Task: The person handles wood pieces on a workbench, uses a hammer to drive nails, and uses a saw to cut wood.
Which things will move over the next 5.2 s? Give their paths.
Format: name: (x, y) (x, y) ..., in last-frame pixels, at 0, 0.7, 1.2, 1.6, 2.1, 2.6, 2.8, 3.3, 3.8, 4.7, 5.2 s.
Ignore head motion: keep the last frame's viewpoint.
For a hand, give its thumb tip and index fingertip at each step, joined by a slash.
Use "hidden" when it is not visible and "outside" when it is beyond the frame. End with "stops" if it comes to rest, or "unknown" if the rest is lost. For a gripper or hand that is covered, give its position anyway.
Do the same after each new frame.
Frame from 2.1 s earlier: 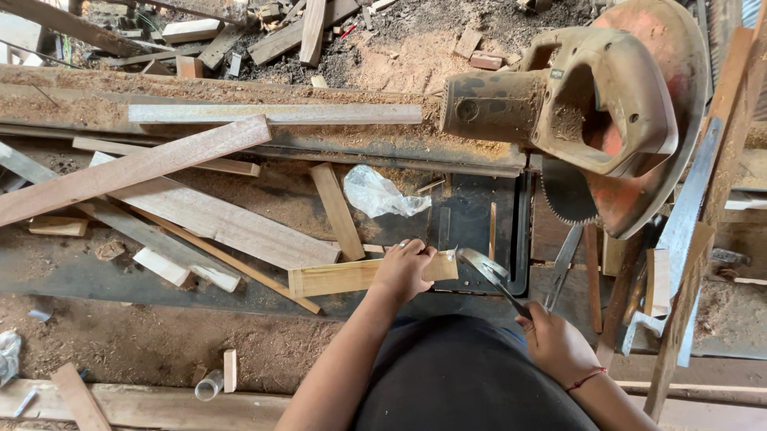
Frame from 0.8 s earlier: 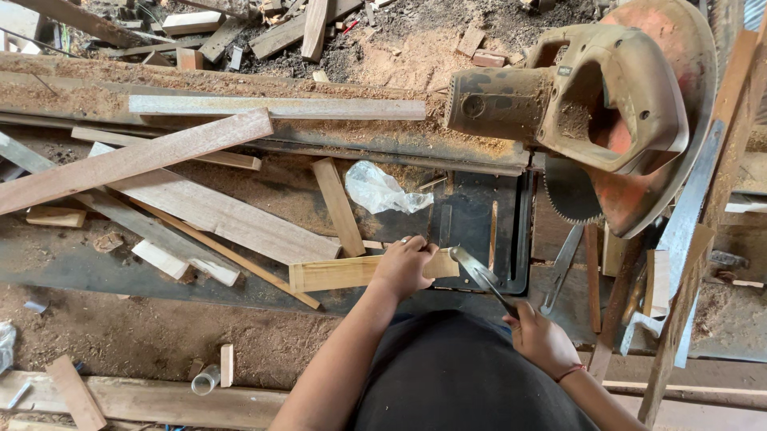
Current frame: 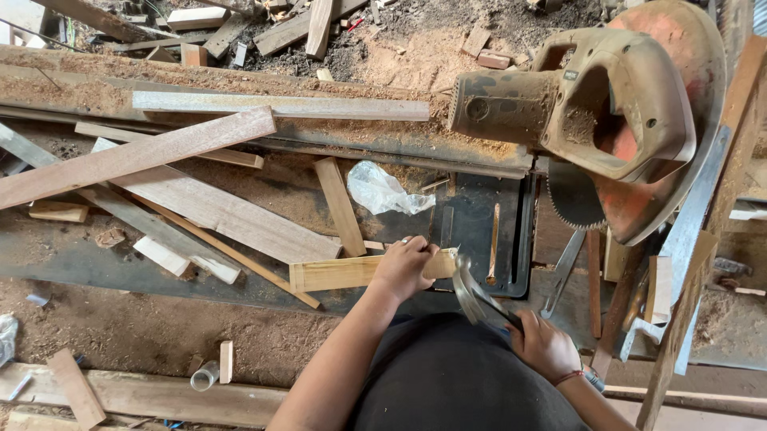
claw hammer: (506, 316) (518, 288) (474, 247) (470, 254) (468, 257) (467, 258) (473, 253) (513, 301) (495, 300) (507, 304) (523, 305)
right hand: (511, 327)/(521, 318) (507, 304)/(518, 304) (454, 281)/(454, 246) (450, 280)/(452, 253) (447, 283)/(452, 255) (447, 279)/(450, 248) (458, 269)/(461, 247) (515, 312)/(516, 302) (505, 316)/(510, 305) (508, 318)/(513, 308) (519, 320)/(521, 318)

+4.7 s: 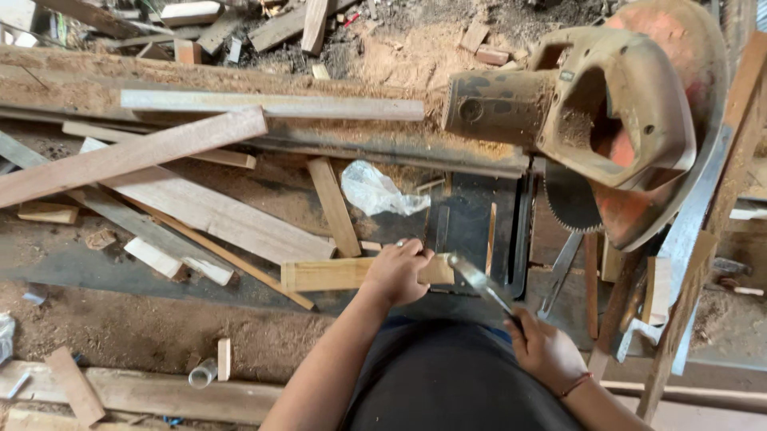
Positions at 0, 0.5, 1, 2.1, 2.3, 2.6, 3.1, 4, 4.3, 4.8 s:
pale wooden strip: (366, 273) (366, 276) (370, 273) (390, 276) (389, 276) (390, 276) (384, 277) (368, 282) (363, 282) (368, 274)
claw hammer: (506, 309) (523, 310) (529, 310) (555, 317) (561, 317) (559, 312) (539, 308) (516, 281) stops
brown plywood panel: hidden hidden hidden (485, 256) (483, 259) (484, 259) (475, 261) (420, 241) (412, 240) (404, 241)
left hand: (425, 286)/(430, 254) (423, 290)/(430, 257) (427, 289)/(435, 255) (441, 296)/(442, 265) (435, 301)/(437, 268) (435, 300)/(438, 269) (434, 302)/(438, 271) (419, 297)/(425, 277) (416, 295)/(422, 276) (410, 296)/(417, 277)
right hand: (507, 324)/(512, 313) (519, 326)/(520, 323) (522, 322)/(523, 321) (535, 329)/(540, 331) (539, 326)/(542, 327) (539, 322)/(540, 319) (517, 313)/(523, 303) (440, 294)/(433, 282) (439, 293)/(434, 277) (436, 283)/(433, 267)

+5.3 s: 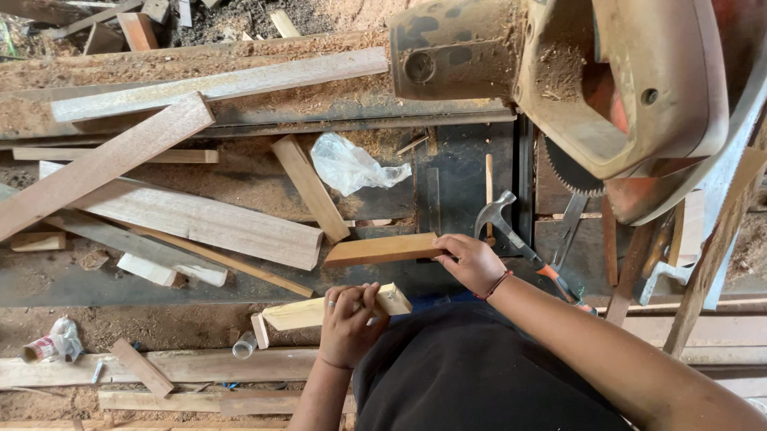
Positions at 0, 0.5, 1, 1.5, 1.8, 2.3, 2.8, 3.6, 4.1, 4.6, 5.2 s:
pale wooden strip: (333, 310) (332, 332) (327, 353) (367, 324) (379, 329) (372, 315) (371, 333) (388, 317) (383, 309) (383, 295) (427, 206)
claw hammer: (531, 255) (531, 255) (531, 255) (531, 255) (531, 255) (531, 255) (531, 255) (543, 261) (546, 268) (530, 297) (577, 313)
brown plywood panel: (383, 249) (385, 251) (432, 237) (441, 247) (431, 273) stops
left hand: (379, 309)/(378, 287) (384, 326)/(374, 292) (381, 325)/(363, 286) (386, 289)/(399, 290) (399, 285)/(413, 292) (397, 273)/(405, 270) (396, 294)/(400, 299) (411, 320)/(397, 297) (401, 315)/(378, 287) (403, 295)/(384, 256) (452, 227)/(462, 185)
right hand: (437, 258)/(436, 244) (437, 252)/(432, 239) (486, 237)/(482, 233) (484, 250)/(482, 235) (440, 285)/(427, 277) (435, 300)/(431, 291) (429, 315)/(422, 308) (548, 283)/(572, 263) (550, 287)/(557, 276) (537, 318)/(547, 301) (577, 331)/(577, 333)

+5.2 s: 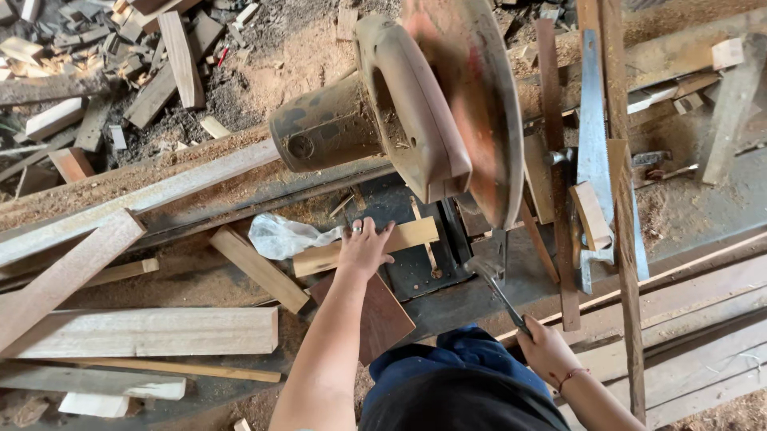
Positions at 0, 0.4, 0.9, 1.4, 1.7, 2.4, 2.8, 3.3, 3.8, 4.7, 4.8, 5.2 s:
pale wooden strip: (366, 247) (356, 239) (352, 239) (351, 239) (349, 239) (346, 241) (347, 239) (389, 260) (390, 314) (344, 346) (346, 347) (343, 361)
claw hammer: (513, 312) (494, 301) (475, 283) (463, 263) (454, 273) (456, 272) (460, 264) (508, 251) (518, 267) stops
left hand: (392, 261)/(392, 222) (384, 250)/(376, 213) (379, 243)/(376, 215) (378, 242)/(374, 216) (377, 243)/(373, 215) (375, 244)/(371, 217) (376, 254)/(371, 212) (385, 271)/(386, 271) (381, 335)/(384, 309) (337, 377)/(331, 339) (340, 377)/(334, 338) (333, 393)/(332, 354)
right hand: (520, 330)/(521, 332) (501, 319)/(505, 320) (479, 297)/(487, 301) (465, 277)/(473, 278) (461, 287)/(467, 281) (460, 288)/(467, 282) (462, 279)/(471, 281) (503, 261)/(516, 247) (427, 278)/(427, 280) (371, 308)/(370, 321) (370, 308)/(369, 321) (372, 321)/(377, 326)

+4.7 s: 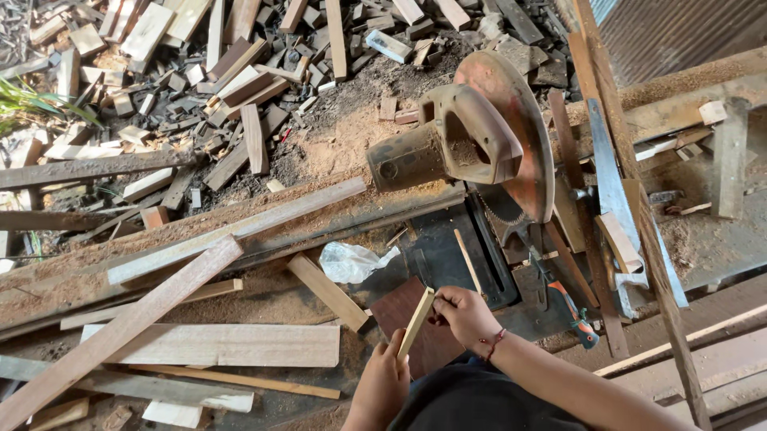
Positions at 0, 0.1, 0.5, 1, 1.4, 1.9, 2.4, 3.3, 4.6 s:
pale wooden strip: (411, 333) (414, 331) (413, 340) (370, 360) (331, 392) (349, 427) (394, 352) (415, 246) (467, 274)
brown plywood panel: (417, 326) (417, 326) (417, 326) (417, 326) (417, 326) (420, 326) (405, 305) stops
left hand: (405, 359)/(399, 327) (408, 358)/(403, 325) (405, 368)/(403, 335) (374, 366)/(373, 355) (335, 409)/(321, 389) outside/(337, 422) (426, 338)/(402, 310) (440, 239)/(440, 243) (465, 282)/(467, 276)
right hand: (435, 301)/(433, 313) (437, 298)/(435, 309) (439, 306)/(443, 312) (445, 288)/(438, 305) (374, 289)/(364, 274) (430, 346)/(450, 322) (492, 313)/(487, 298) (580, 345)/(586, 352) (521, 303)/(517, 281)

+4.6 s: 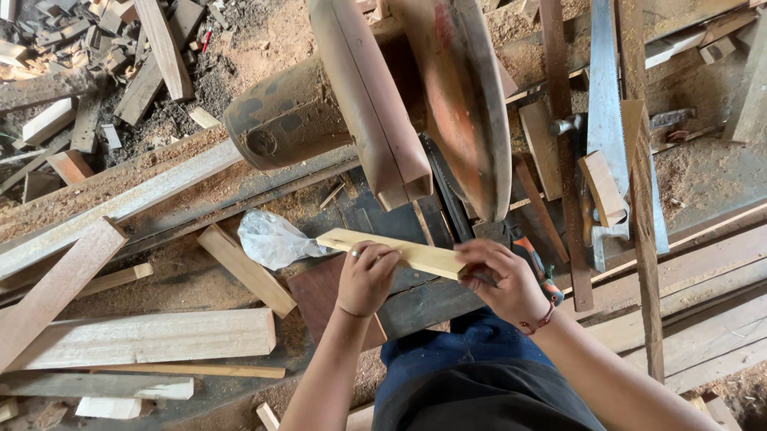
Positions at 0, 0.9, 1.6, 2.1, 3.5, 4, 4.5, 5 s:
pale wooden strip: (399, 251) (383, 269) (371, 251) (366, 223) (348, 183) (357, 177) (354, 175) (350, 178)
miter saw with orange guard: (389, 96) (389, 96) (389, 96) (389, 96) (389, 96) (358, 78) (342, 110) (388, 130)
left hand: (399, 259)/(399, 254) (405, 254)/(411, 251) (398, 249)/(401, 242) (392, 231)/(390, 214) (377, 184)/(372, 166) (346, 195)/(349, 181) (343, 190)/(348, 179) (343, 189)/(348, 182)
right hand: (466, 279)/(460, 254) (479, 260)/(475, 250) (457, 243)/(455, 233) (453, 226)/(457, 213) (496, 244)/(505, 232) (347, 63)/(395, 14) (370, 116)/(383, 66) (438, 152)/(441, 121)

